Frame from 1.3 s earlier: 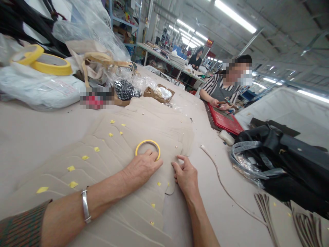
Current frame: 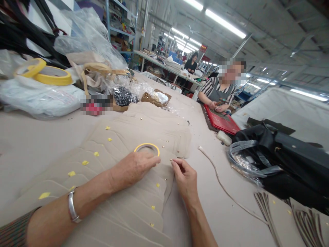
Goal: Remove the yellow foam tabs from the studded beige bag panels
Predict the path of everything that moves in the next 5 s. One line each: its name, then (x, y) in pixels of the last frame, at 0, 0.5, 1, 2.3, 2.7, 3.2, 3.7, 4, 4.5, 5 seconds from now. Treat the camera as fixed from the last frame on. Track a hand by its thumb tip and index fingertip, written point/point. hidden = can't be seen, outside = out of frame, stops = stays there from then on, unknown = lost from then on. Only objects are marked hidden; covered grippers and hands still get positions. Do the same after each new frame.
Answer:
thin yellow tape roll: (147, 151) (152, 157) (152, 157) (149, 157) (152, 152) (153, 157) (154, 156) (149, 153) (149, 154) (144, 143)
left hand: (151, 164)/(156, 165) (158, 171)/(163, 167) (159, 169)/(158, 174) (152, 171)/(155, 175) (156, 166)/(158, 169) (162, 172)/(168, 162) (160, 168)/(160, 174) (155, 168)/(156, 170) (154, 169)/(155, 171) (151, 155)/(153, 157)
right hand: (174, 163)/(171, 161) (165, 171)/(159, 171) (171, 166)/(170, 170) (168, 180)/(165, 182) (168, 185)/(165, 191) (168, 172)/(162, 170) (170, 166)/(169, 170) (173, 164)/(172, 168) (170, 164)/(172, 161) (170, 163)/(168, 167)

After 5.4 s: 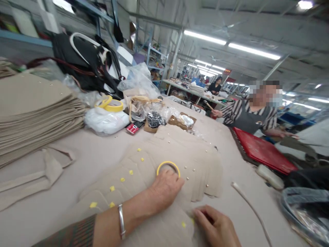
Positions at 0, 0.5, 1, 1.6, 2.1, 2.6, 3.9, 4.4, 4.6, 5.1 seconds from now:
thin yellow tape roll: (169, 171) (121, 148) (77, 166) stops
stack of beige panels with yellow tabs: (139, 192) (139, 192) outside outside outside outside outside outside hidden outside
left hand: (175, 186)/(176, 187) (130, 158)/(141, 150) outside/(22, 238) outside outside/(59, 245) outside outside outside outside outside/(42, 198)
right hand: (195, 209)/(192, 214) (170, 184)/(168, 181) (156, 191)/(161, 193) outside outside/(126, 244) outside/(126, 244) unknown

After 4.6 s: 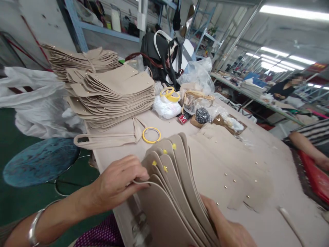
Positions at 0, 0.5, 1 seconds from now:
stack of beige panels with yellow tabs: (172, 199) (183, 205) (183, 211)
left hand: (146, 185)/(143, 184) (160, 201)/(159, 147) (166, 200)/(170, 176)

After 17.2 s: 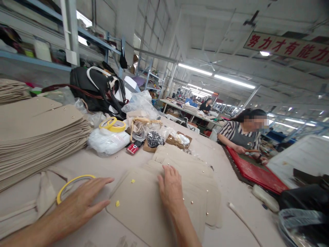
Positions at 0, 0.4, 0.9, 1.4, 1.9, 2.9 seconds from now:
thin yellow tape roll: (76, 188) (76, 188) (79, 191) (78, 223) hidden outside
fanned batch of studded beige panels: (167, 196) (165, 196) (164, 210) (161, 221) stops
left hand: (108, 198)/(112, 181) (93, 201)/(98, 187) (83, 207)/(89, 195) (85, 232)/(86, 235) unknown
right hand: (162, 177)/(163, 167) (150, 175)/(153, 167) (145, 193)/(149, 180) (147, 203)/(152, 187) outside outside

